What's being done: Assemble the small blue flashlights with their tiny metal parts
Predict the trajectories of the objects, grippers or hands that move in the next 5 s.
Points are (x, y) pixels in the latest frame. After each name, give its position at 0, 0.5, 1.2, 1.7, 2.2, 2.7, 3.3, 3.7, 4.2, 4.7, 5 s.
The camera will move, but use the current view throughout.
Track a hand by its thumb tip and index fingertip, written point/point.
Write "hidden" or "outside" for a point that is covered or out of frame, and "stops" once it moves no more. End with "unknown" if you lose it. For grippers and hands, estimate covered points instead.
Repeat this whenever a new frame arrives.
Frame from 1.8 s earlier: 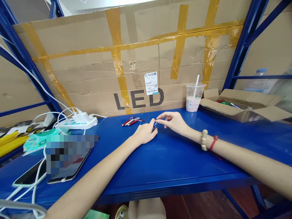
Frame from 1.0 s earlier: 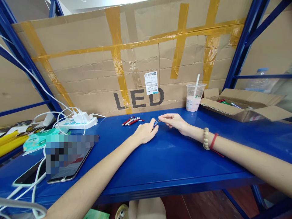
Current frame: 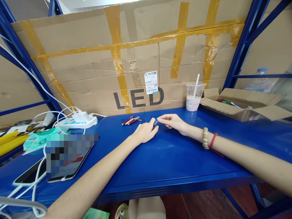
right hand: (158, 119)/(156, 120) (158, 120)/(156, 120) (158, 118)/(157, 119) (158, 120)/(157, 120) (160, 125)/(160, 124) (159, 123)/(158, 127) (157, 122)/(159, 122) (157, 122)/(157, 120) (159, 124)/(159, 123) (159, 126)/(161, 124) (159, 126)/(160, 125)

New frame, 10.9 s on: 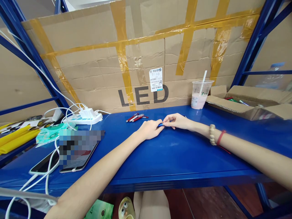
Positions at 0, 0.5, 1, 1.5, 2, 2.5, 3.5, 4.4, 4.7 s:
blue flashlight barrel: (160, 125) (160, 125) (160, 125) (160, 125) (161, 124) (161, 121) (162, 121) (162, 121) (160, 119)
left hand: (164, 127)/(162, 126) (164, 127)/(162, 126) (164, 127)/(162, 126) (164, 127)/(162, 126) (165, 127)/(162, 127) (164, 123)/(164, 125) (164, 122)/(165, 124) (163, 123)/(163, 123) (162, 121)/(163, 118)
right hand: (163, 125)/(163, 124) (163, 125)/(163, 124) (163, 125)/(163, 124) (163, 125)/(163, 124) (163, 125)/(164, 125) (164, 121)/(165, 123) (167, 120)/(169, 122) (164, 117)/(170, 127) (166, 111)/(169, 122)

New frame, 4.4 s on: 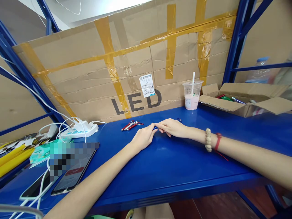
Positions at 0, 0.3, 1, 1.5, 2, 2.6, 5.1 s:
blue flashlight barrel: (155, 128) (153, 125) (146, 125) (146, 126) (144, 129) (147, 131) (147, 129)
blue flashlight section with silver trim: (179, 120) (175, 120) (168, 121) (166, 122) (166, 123) (166, 123) (168, 126)
left hand: (156, 130)/(157, 129) (155, 128)/(156, 125) (151, 123)/(148, 128) (150, 125)/(147, 129) (149, 129)/(145, 136) (151, 130)/(143, 134) (152, 127)/(146, 133)
right hand: (155, 124)/(163, 133) (157, 118)/(163, 128) (174, 125)/(172, 123) (166, 125)/(163, 119) (159, 127)/(156, 121) (163, 124)/(161, 125) outside

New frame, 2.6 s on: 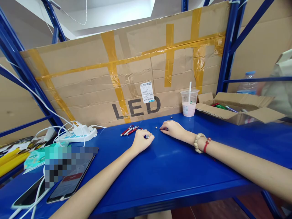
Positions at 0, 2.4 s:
right hand: (162, 130)/(160, 130) outside

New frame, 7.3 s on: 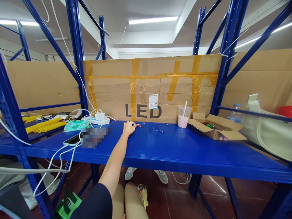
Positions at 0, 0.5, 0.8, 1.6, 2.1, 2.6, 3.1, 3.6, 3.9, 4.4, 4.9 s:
blue flashlight barrel: hidden hidden (147, 124) (149, 125) (148, 124) (151, 129) stops
left hand: (136, 124)/(134, 127) (150, 132)/(148, 133) (148, 125)/(148, 126) (149, 126)/(149, 127) (148, 126)/(148, 126) (151, 131)/(150, 132) (151, 130)/(150, 132) (152, 131)/(154, 131) stops

